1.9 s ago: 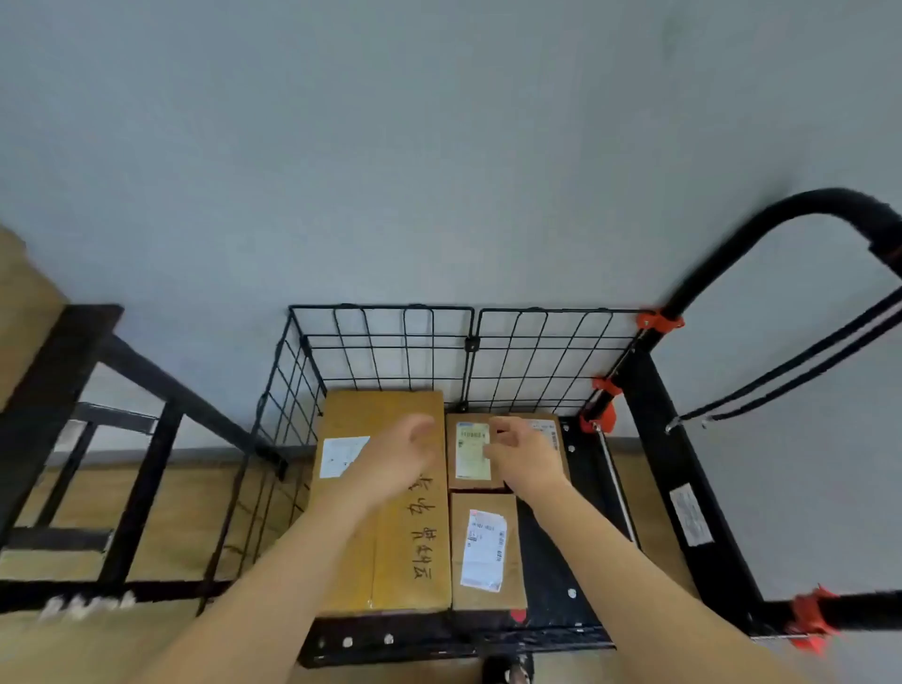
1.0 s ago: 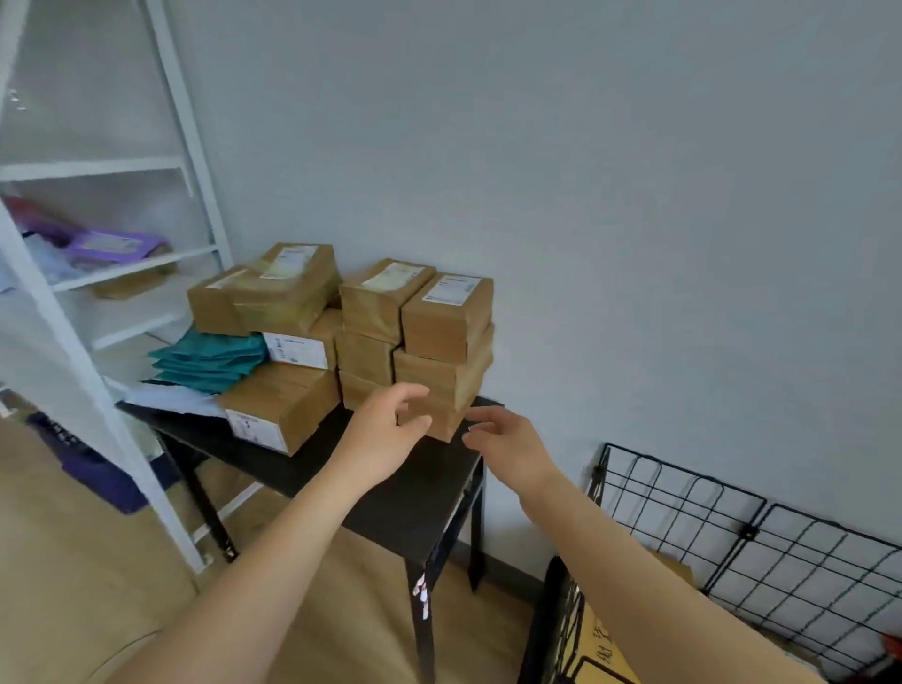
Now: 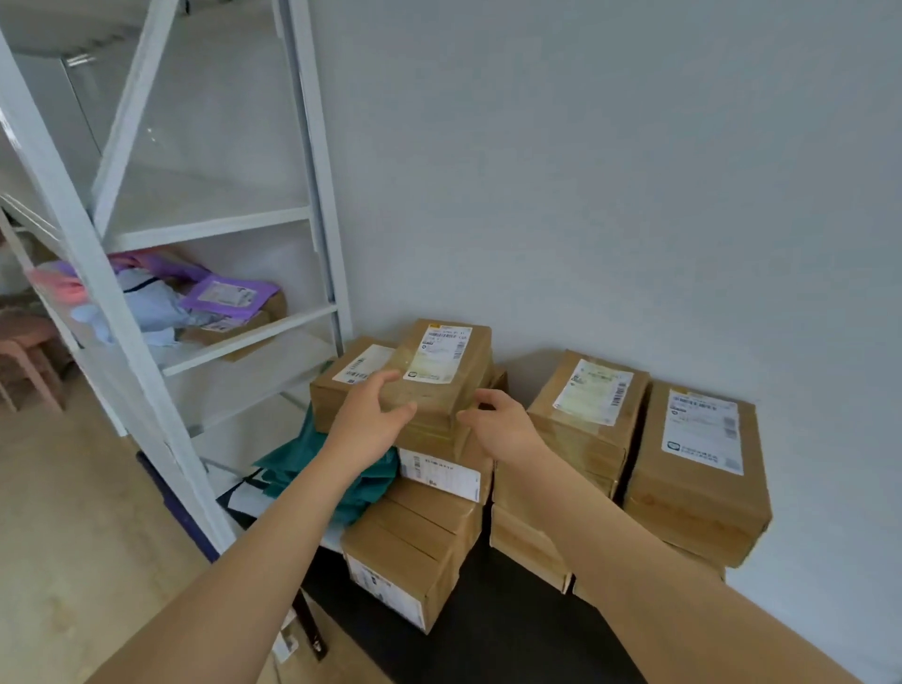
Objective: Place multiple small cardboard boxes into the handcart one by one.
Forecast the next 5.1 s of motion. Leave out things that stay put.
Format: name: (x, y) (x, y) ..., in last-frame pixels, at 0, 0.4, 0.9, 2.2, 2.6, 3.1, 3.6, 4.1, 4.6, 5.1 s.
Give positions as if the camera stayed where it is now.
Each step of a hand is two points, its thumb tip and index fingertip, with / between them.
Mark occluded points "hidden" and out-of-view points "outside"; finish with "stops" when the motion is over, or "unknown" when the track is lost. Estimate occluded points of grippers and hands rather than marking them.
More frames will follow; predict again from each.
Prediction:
cardboard box with yellow-logo label and shiny tape: (438, 372) (435, 383) (438, 385) (582, 305) outside hidden hidden outside outside outside
left hand: (415, 397)/(402, 364) (408, 363)/(394, 339) (416, 352)/(403, 334) (548, 327)/(519, 275) outside/(850, 394) unknown
right hand: (458, 411)/(473, 388) (454, 390)/(462, 387) (440, 377)/(451, 375) (568, 350)/(637, 311) outside unknown

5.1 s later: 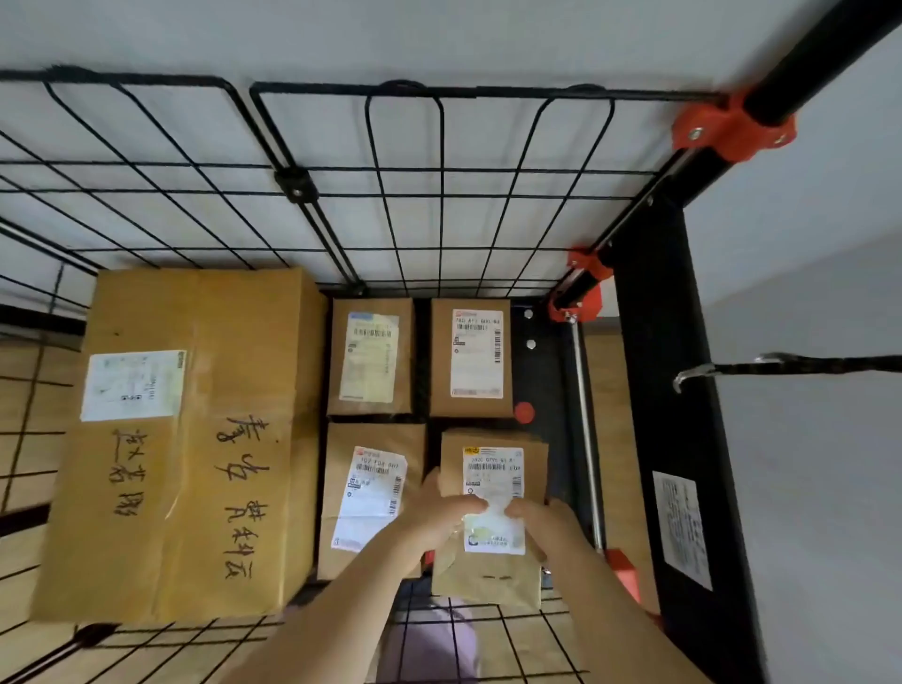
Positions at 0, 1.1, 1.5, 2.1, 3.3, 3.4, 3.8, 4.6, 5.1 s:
cardboard box with yellow-logo label and shiny tape: (490, 516) (470, 519) stops
left hand: (482, 507)/(451, 468) (401, 498)/(399, 471) (243, 574)/(267, 514) unknown
right hand: (502, 517)/(515, 509) (501, 503)/(502, 470) (413, 540)/(409, 504) unknown

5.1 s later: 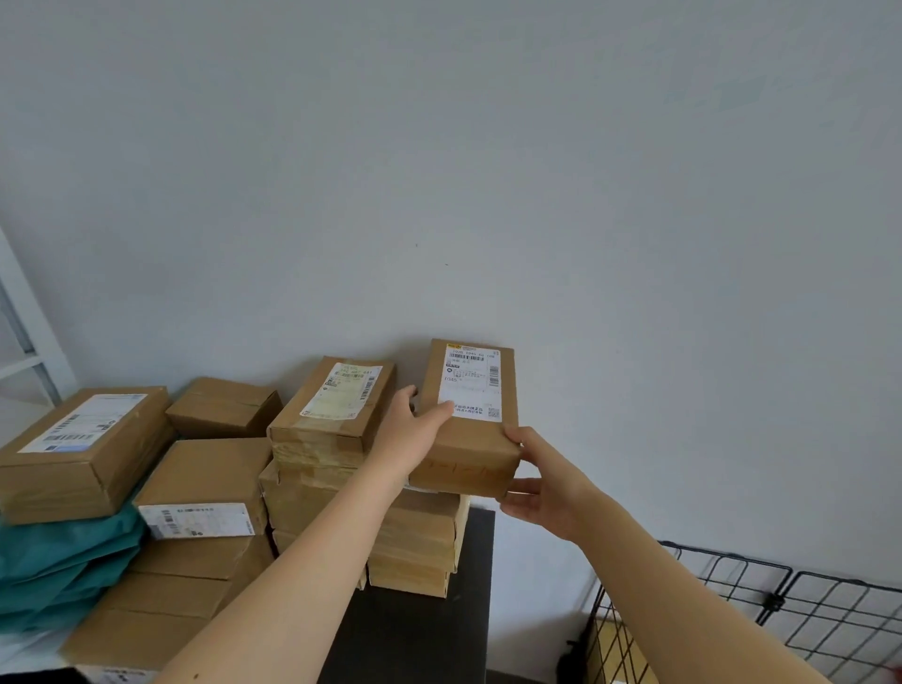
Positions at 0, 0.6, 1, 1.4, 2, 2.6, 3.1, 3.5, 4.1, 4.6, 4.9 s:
cardboard box with white yellow-logo label: (468, 415) (545, 456) (661, 506) (797, 556) (866, 670) outside outside outside outside stops
left hand: (452, 397)/(419, 378) (533, 466)/(509, 427) (648, 521)/(611, 465) (801, 570)/(747, 509) (868, 668)/(825, 626) outside outside outside/(735, 681) outside/(766, 668) (792, 671)/(780, 636) (791, 631)/(777, 600)
right hand: (501, 430)/(500, 449) (570, 524)/(567, 497) (697, 548)/(686, 547) (843, 582)/(821, 582) outside/(892, 683) outside outside outside outside outside/(833, 670) (848, 652)/(819, 625)

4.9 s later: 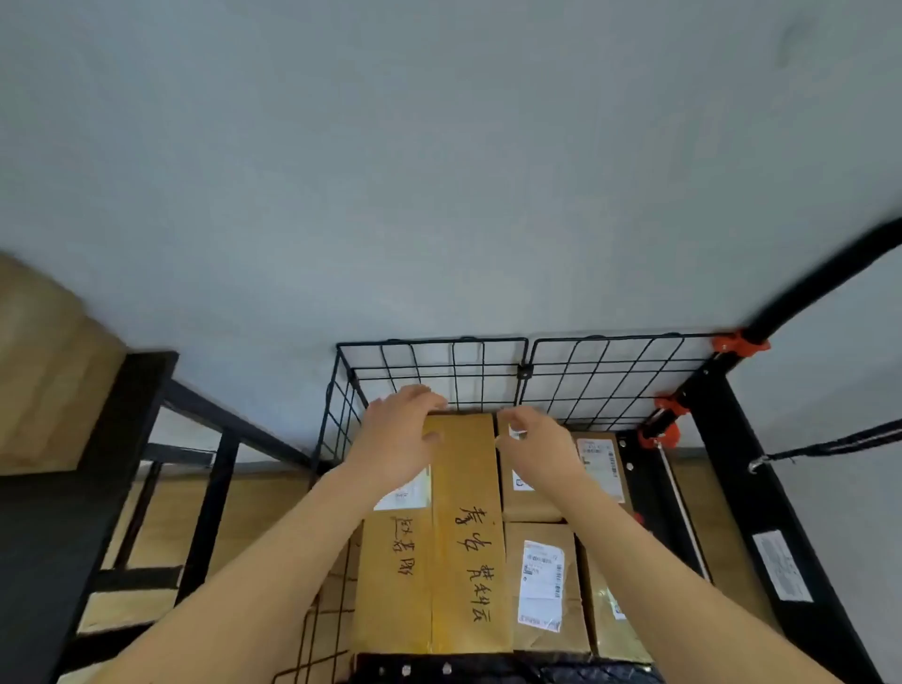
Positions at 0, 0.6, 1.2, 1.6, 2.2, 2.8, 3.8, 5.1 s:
taped cardboard box with yellowed label: outside outside outside outside outside outside (130, 388) (653, 426)
left hand: (440, 427)/(448, 393) (2, 361)/(29, 310) outside outside outside outside outside (644, 421)/(638, 408)
right hand: (504, 432)/(498, 406) (115, 377)/(116, 351) outside outside outside outside outside/(83, 466) (698, 436)/(697, 418)

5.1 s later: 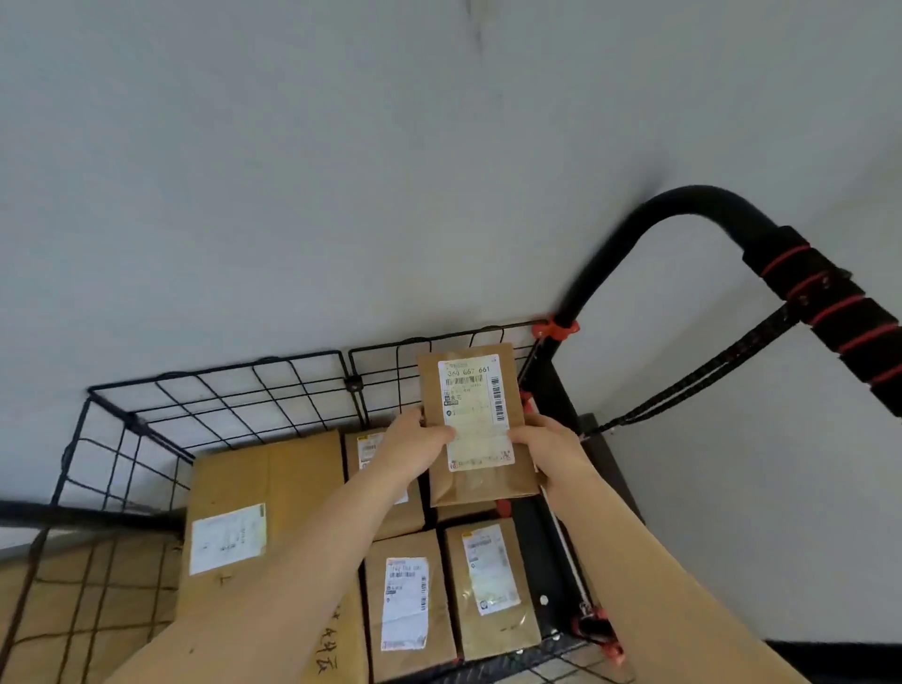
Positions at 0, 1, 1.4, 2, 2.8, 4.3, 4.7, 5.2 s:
taped cardboard box with yellowed label: (476, 424) (457, 456) stops
left hand: (453, 426)/(451, 411) (442, 462)/(434, 446) (436, 462)/(421, 438) (313, 518)/(322, 475) unknown
right hand: (507, 432)/(511, 412) (478, 459)/(471, 448) (477, 457)/(480, 444) (384, 505)/(378, 470) unknown

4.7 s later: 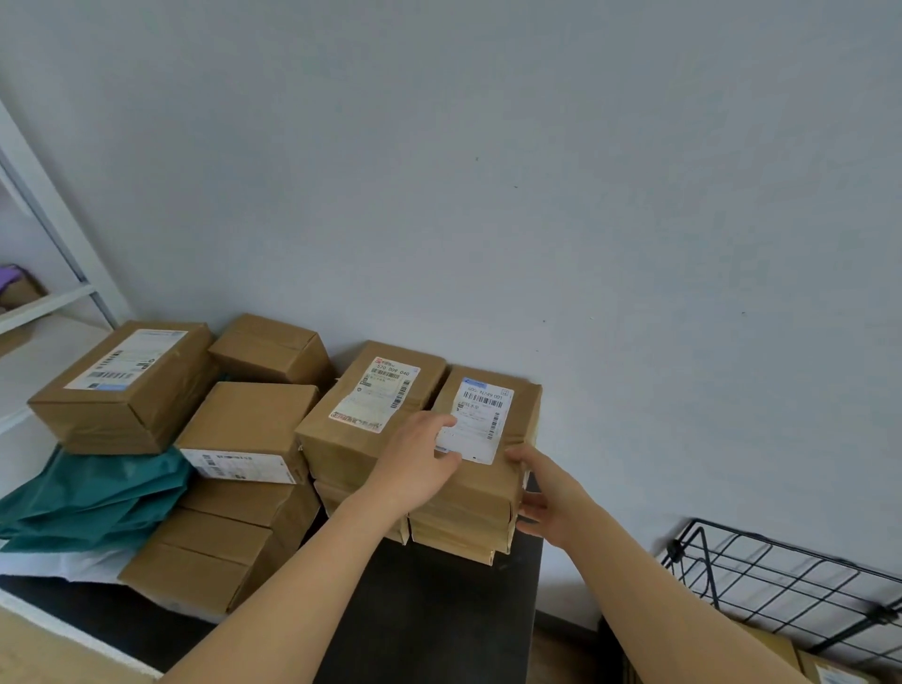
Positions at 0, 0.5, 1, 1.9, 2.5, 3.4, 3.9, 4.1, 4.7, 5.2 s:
cardboard box with blue-logo label: (479, 444) (530, 470) (664, 588) outside outside outside outside outside outside hidden
left hand: (460, 448)/(456, 408) (506, 453)/(485, 430) (651, 585)/(631, 526) outside outside outside outside outside outside outside/(649, 680)
right hand: (497, 456)/(514, 464) (573, 492)/(571, 486) (700, 631)/(696, 610) outside outside outside outside outside outside outside

